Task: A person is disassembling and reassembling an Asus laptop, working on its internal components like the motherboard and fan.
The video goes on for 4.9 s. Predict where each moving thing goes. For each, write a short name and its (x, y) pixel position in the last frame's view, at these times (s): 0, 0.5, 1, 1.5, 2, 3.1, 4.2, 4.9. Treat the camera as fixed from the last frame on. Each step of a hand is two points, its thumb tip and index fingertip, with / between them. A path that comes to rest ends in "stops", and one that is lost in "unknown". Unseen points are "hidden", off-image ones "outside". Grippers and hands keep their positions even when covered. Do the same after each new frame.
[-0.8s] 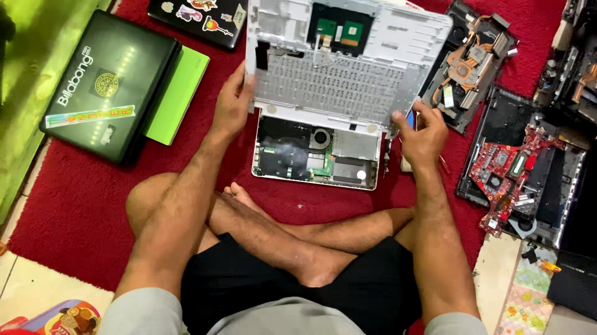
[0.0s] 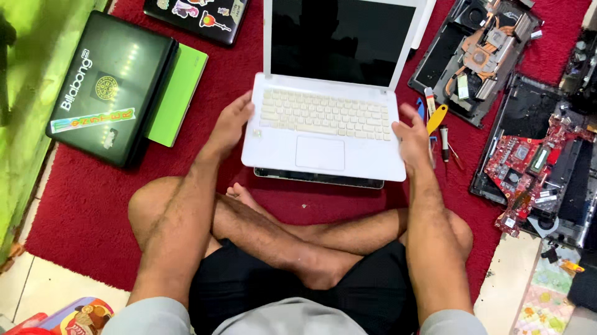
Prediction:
white keyboard top cover: (324, 128) (323, 136) (321, 136) (321, 135) (320, 136) (322, 138) (325, 137) (324, 144)
white laptop body with screen: (328, 79) (328, 79) (328, 79) (328, 79) (328, 79) (328, 79) (334, 106) (334, 123)
left hand: (249, 98)/(253, 87) (261, 126)/(261, 104) (262, 126)/(261, 106) (259, 125)/(258, 106) (260, 126)/(258, 107) (279, 86)/(263, 94) (290, 170)/(295, 163) (270, 166)/(273, 163)
right hand: (393, 124)/(406, 103) (385, 134)/(393, 118) (383, 134)/(392, 118) (382, 135)/(391, 115) (381, 137)/(389, 118) (380, 106)/(383, 102) (348, 180)/(349, 171) (391, 174)/(387, 165)

